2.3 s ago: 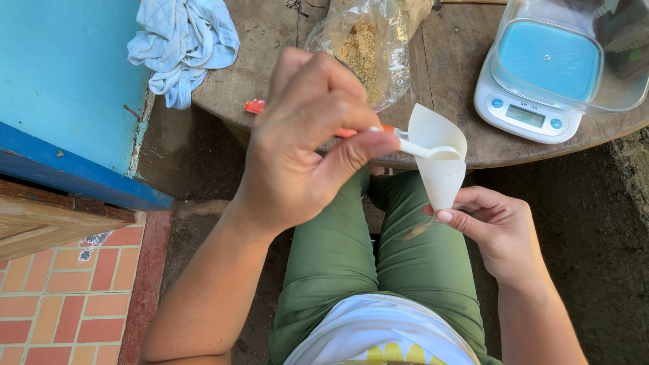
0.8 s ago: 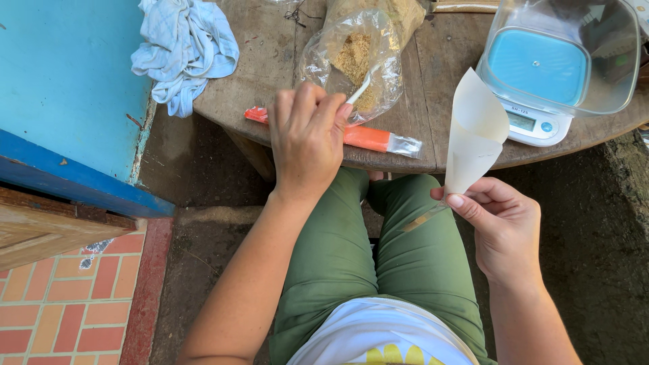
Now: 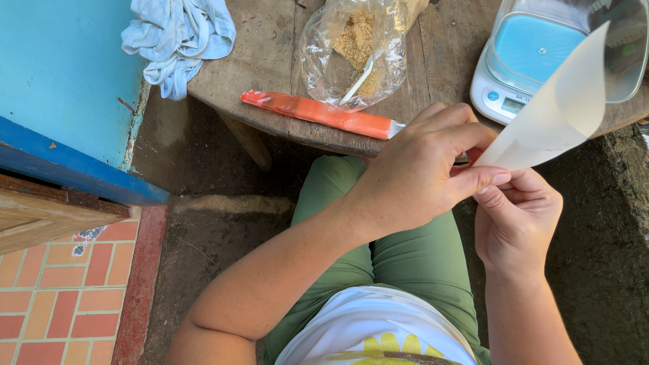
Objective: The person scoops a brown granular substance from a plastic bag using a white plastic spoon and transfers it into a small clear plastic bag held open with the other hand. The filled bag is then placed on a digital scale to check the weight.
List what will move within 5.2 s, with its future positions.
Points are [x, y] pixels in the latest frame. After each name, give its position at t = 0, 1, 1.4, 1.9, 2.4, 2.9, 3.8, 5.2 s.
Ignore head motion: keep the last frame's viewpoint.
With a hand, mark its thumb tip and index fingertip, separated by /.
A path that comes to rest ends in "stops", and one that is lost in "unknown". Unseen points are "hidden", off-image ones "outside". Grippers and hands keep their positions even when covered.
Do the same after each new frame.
white plastic spoon: [359, 81] [359, 81] [359, 81] [359, 81] [358, 75] [357, 70] [331, 83] [324, 90]
white paper funnel: [548, 117] [549, 117] [528, 115] [503, 112] [495, 109] [498, 108] [486, 109] [428, 136]
narrow clear plastic sachet: hidden hidden hidden [418, 200] [412, 197] [413, 194] [404, 199] [407, 210]
left hand: [504, 178]/[495, 155] [497, 176]/[489, 155] [487, 171]/[477, 152] [350, 105]/[337, 84] [355, 94]/[344, 90] [361, 82]/[347, 79] [337, 89]/[318, 102] [247, 82]/[259, 107]
right hand: [482, 182]/[482, 169] [476, 179]/[475, 173] [466, 178]/[468, 169] [453, 177]/[455, 164] [446, 175]/[448, 162] [447, 175]/[449, 162] [440, 178]/[442, 163] [425, 193]/[424, 183]

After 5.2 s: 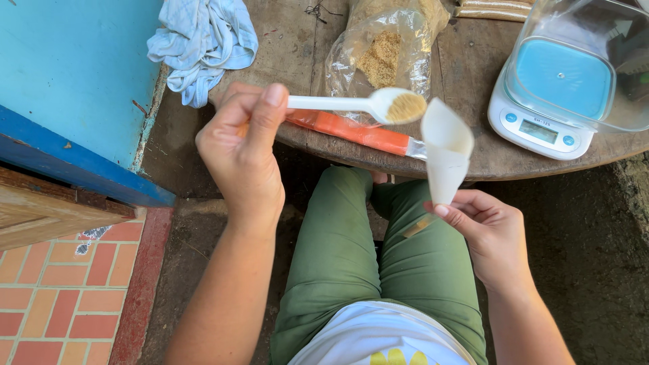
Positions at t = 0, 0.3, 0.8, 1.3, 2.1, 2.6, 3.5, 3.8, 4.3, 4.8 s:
white plastic spoon: [355, 104] [388, 129] [444, 163] [347, 85] [385, 91] [385, 96] stops
white paper funnel: [446, 152] [434, 172] [454, 166] [471, 155] [483, 148] [489, 140] [554, 152] [550, 151] [542, 144] [521, 144]
left hand: [280, 93]/[288, 117] [340, 89]/[333, 112] [424, 169]/[413, 146] [298, 73]/[289, 86] [377, 111]/[366, 110] [459, 193]/[448, 163] [510, 201]/[491, 184] [505, 196]/[491, 181] [507, 198]/[488, 179] [388, 132]/[374, 110]
right hand: [440, 209]/[439, 198] [438, 219]/[435, 207] [448, 220]/[445, 209] [455, 214]/[454, 201] [457, 211]/[457, 197] [457, 205]/[459, 190] [477, 206]/[481, 191] [476, 205]/[480, 194] [474, 206]/[476, 192] [464, 208]/[467, 193]

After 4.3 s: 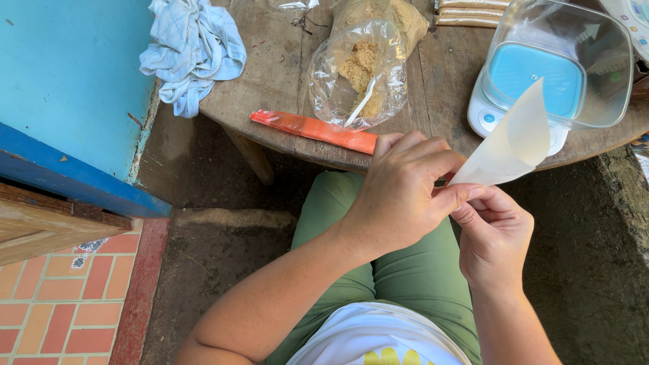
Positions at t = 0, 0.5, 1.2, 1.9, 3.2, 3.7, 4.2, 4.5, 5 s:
white plastic spoon: [362, 103] [362, 103] [357, 89] [368, 90] [330, 102] [317, 105] [335, 110] [373, 131] [407, 154]
white paper funnel: [512, 140] [495, 142] [493, 142] [493, 141] [487, 138] [476, 142] [433, 151] [427, 162] [437, 159]
left hand: [482, 192]/[464, 175] [369, 136]/[354, 115] [351, 92]/[348, 78] [379, 92]/[372, 80] [314, 108]/[307, 105] [293, 109]/[289, 107] [284, 108]/[286, 105] [342, 114]/[339, 106] [394, 152]/[394, 136]
right hand: [456, 203]/[458, 190] [446, 205]/[449, 191] [446, 205]/[447, 192] [447, 205]/[448, 193] [444, 204]/[445, 190] [439, 205]/[440, 192] [423, 208]/[426, 194] [422, 214]/[423, 201] [427, 214]/[429, 198]

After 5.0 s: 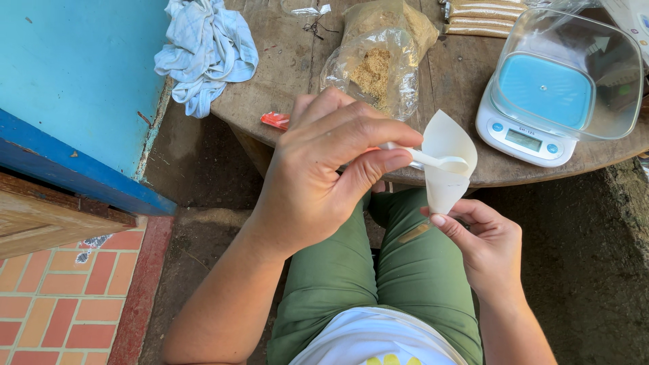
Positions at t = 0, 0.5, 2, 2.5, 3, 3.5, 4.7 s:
white plastic spoon: [426, 159] [333, 84] [361, 104] [361, 104] [361, 104] [361, 104] [370, 106]
white paper funnel: [447, 164] [456, 155] [512, 147] [534, 148] [535, 152] [523, 147] [517, 147]
narrow clear plastic sachet: [416, 232] [420, 233] hidden hidden hidden [430, 227] [428, 229]
left hand: [411, 156]/[412, 140] [312, 86]/[302, 77] [495, 214]/[475, 172] [506, 205]/[484, 182] [497, 203]/[481, 182] [435, 153]/[416, 127] [387, 108]/[373, 100]
right hand: [435, 219]/[437, 203] [440, 214]/[442, 201] [464, 211]/[467, 195] [472, 214]/[477, 203] [470, 214]/[477, 205] [466, 215]/[470, 203] [464, 212]/[466, 199]

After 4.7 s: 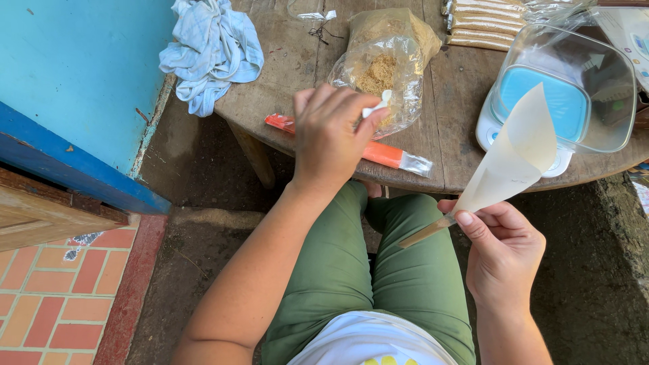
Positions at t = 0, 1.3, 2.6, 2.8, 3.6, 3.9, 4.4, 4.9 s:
white plastic spoon: [373, 108] [354, 116] [369, 113] [340, 104] [375, 108] stops
white paper funnel: [514, 152] [436, 161] [448, 160] [465, 156] [504, 147] [509, 142] [523, 149] [526, 158]
narrow clear plastic sachet: [426, 231] [414, 237] [414, 237] [423, 233] [429, 228] hidden hidden hidden
left hand: [388, 111]/[376, 103] [321, 110]/[314, 105] [339, 119]/[323, 105] [325, 110]/[311, 106] [419, 149]/[410, 131] [491, 206]/[475, 165] [498, 202]/[483, 178] [495, 208]/[484, 181]
right hand: [462, 215]/[464, 202] [433, 218]/[435, 207] [439, 220]/[440, 205] [447, 217]/[449, 203] [461, 212]/[464, 199] [463, 215]/[469, 199] stops

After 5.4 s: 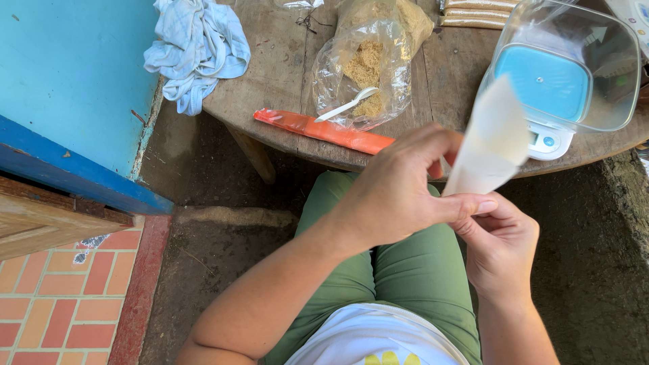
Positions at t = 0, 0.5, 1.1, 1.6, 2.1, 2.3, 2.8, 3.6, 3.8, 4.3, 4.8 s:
white paper funnel: [490, 142] [417, 131] [324, 82] [352, 93] stops
narrow clear plastic sachet: hidden [403, 232] [419, 223] [429, 222] [504, 209] [538, 200] [627, 184] [635, 217] [640, 226] [569, 256] [544, 242]
left hand: [485, 206]/[471, 158] [445, 159]/[413, 86] [352, 93]/[289, 42] [381, 122]/[350, 74] [476, 231]/[473, 211] [478, 213]/[476, 197] [541, 186]/[558, 159] [528, 198]/[546, 146] [529, 199]/[543, 148] [618, 249]/[621, 203] [583, 225]/[582, 216]
right hand: [452, 211]/[456, 200] [432, 211]/[433, 195] [459, 195]/[463, 189] [468, 197]/[473, 190] [592, 188]/[591, 192] outside outside outside outside [640, 225]/outside [577, 231]/[575, 207]

